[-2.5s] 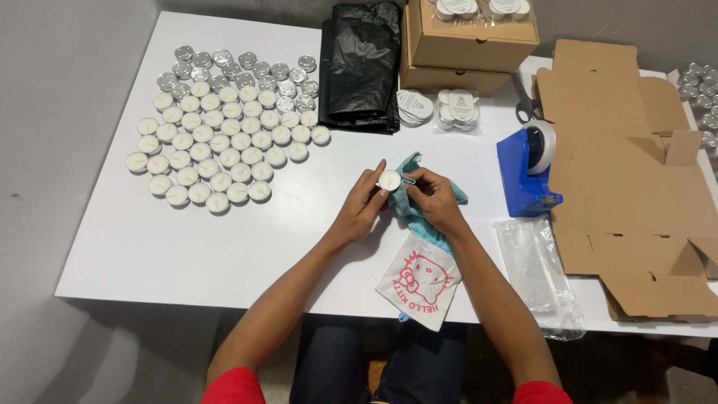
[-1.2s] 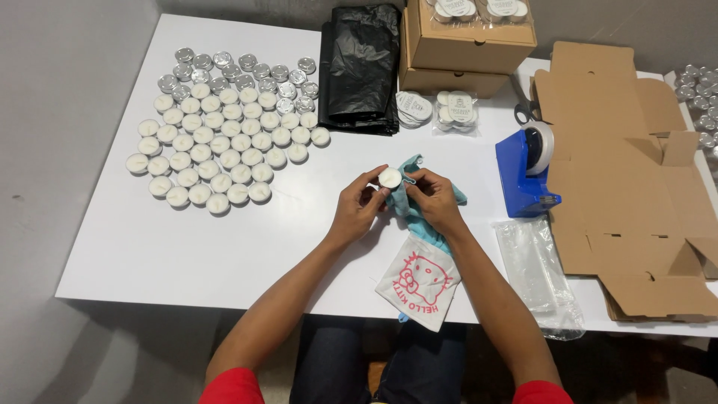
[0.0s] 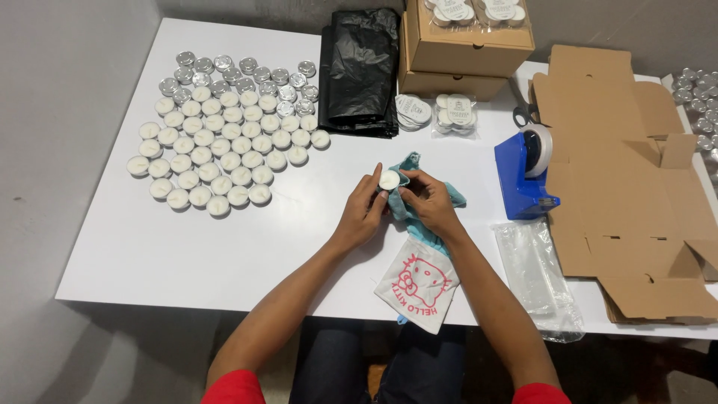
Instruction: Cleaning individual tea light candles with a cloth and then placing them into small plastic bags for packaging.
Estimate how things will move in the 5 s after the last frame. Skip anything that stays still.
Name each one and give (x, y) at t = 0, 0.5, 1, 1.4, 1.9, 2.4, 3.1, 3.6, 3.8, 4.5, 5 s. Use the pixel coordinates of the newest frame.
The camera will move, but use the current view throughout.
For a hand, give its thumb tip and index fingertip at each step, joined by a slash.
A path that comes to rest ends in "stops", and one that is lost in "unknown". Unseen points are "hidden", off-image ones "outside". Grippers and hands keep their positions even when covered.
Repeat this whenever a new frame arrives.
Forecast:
white tea light candle: (388, 180) (387, 183) (391, 179) (391, 179) (390, 180) (390, 179) (390, 179) (389, 178) (388, 180) (378, 170) (368, 170)
left hand: (382, 191)/(381, 164) (384, 193)/(385, 164) (386, 191)/(383, 170) (386, 191)/(387, 170) (384, 190)/(384, 169) (385, 191)/(384, 169) (385, 191)/(385, 169) (385, 191)/(384, 170) (385, 191)/(384, 170) (377, 180)/(372, 160) (366, 178)/(358, 163)

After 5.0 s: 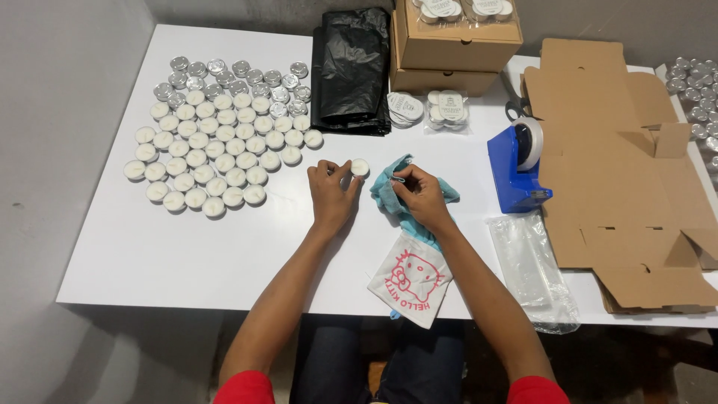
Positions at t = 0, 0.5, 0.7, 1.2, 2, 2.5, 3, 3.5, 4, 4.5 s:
light blue cloth: (408, 199) (407, 197) (406, 199) (408, 196) (414, 190) (422, 182) (439, 183) (455, 181) (471, 184) (436, 189)
white tea light candle: (360, 168) (358, 167) (358, 167) (358, 167) (358, 167) (358, 149) (357, 148) (387, 139) (411, 138) (411, 138)
white tea light candle: (254, 194) (254, 194) (254, 194) (254, 194) (254, 194) (252, 196) (283, 196) (302, 193) (340, 178) (383, 176)
left hand: (358, 177)/(349, 162) (398, 299)/(431, 286) outside outside (264, 205)/(241, 210) (262, 201)/(243, 209) (289, 206)/(270, 200) (306, 204)/(289, 196) (345, 190)/(333, 176) (385, 189)/(377, 166)
right hand: (391, 183)/(392, 177) (390, 182)/(393, 181) (390, 183)/(393, 183) (393, 183)/(394, 180) (362, 194)/(350, 189) (368, 174)/(359, 165) (390, 172)/(374, 154) (405, 162)/(393, 142) (428, 163)/(422, 135) (403, 178)/(392, 164)

